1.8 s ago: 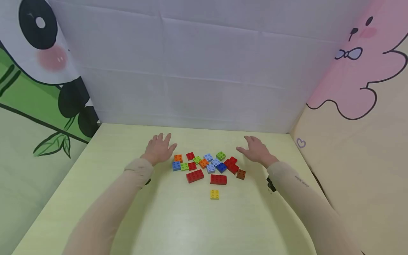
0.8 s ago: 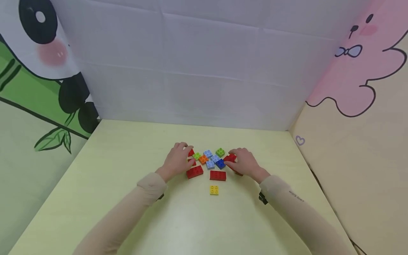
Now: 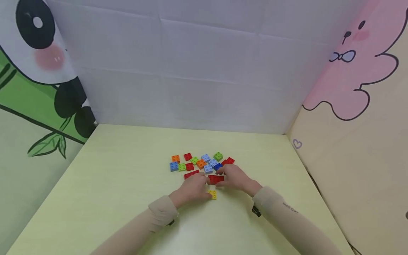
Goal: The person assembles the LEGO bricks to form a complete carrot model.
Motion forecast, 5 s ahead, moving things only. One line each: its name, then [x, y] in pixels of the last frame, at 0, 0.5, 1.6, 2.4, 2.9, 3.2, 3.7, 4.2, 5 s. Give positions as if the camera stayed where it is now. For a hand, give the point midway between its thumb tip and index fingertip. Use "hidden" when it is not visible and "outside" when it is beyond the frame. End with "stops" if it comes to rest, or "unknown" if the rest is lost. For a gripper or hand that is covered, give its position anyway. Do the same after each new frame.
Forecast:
long red brick: [216, 180] [216, 179] [216, 184] [211, 185] stops
right hand: [210, 180] [209, 180] [209, 184] [204, 185] stops

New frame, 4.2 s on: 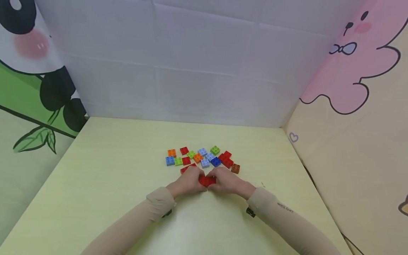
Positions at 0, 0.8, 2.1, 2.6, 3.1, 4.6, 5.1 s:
long red brick: [226, 161] [226, 161] [226, 161] [226, 160] [226, 160] [222, 170] [220, 177]
right hand: [201, 183] [200, 183] [218, 163] [218, 161] [218, 160] [213, 170] [210, 178]

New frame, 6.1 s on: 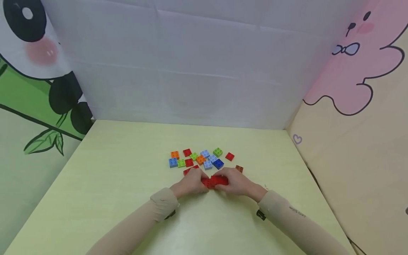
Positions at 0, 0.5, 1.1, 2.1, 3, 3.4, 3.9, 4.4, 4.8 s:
left hand: [204, 186] [204, 185] [204, 184] [204, 186] [202, 186] [201, 184] [196, 170] [191, 168] [191, 171]

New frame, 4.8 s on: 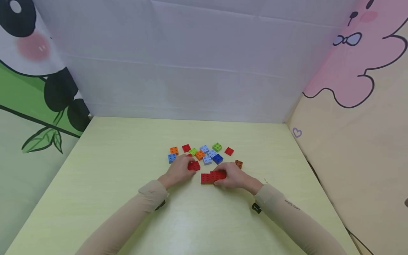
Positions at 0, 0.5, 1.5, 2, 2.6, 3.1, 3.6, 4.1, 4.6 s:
long red brick: [193, 166] [192, 168] [201, 172] [202, 174] stops
left hand: [190, 166] [190, 168] [199, 173] [201, 175] stops

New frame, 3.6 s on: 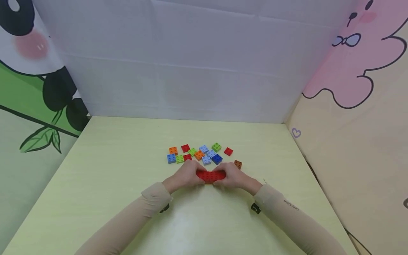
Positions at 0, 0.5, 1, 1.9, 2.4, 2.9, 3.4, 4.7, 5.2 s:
brown square brick: [238, 164] [238, 164] [238, 164] [238, 164] [238, 164] [238, 164] [238, 164] [232, 163] [225, 166]
right hand: [207, 178] [207, 178] [207, 178] [206, 178] [207, 177] [212, 174] [224, 168] [223, 163] [215, 169]

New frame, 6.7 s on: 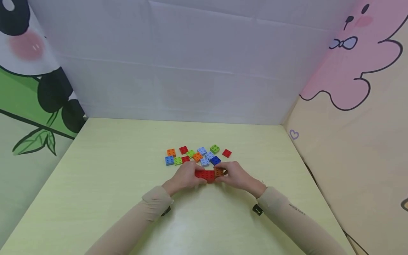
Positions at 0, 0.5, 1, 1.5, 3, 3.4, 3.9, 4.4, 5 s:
medium blue square brick: [170, 161] [170, 161] [170, 161] [170, 161] [170, 161] [170, 161] [170, 161] [169, 162] [178, 160]
left hand: [201, 176] [201, 176] [201, 176] [200, 176] [189, 162] [165, 158] [165, 160] [165, 159] [177, 161]

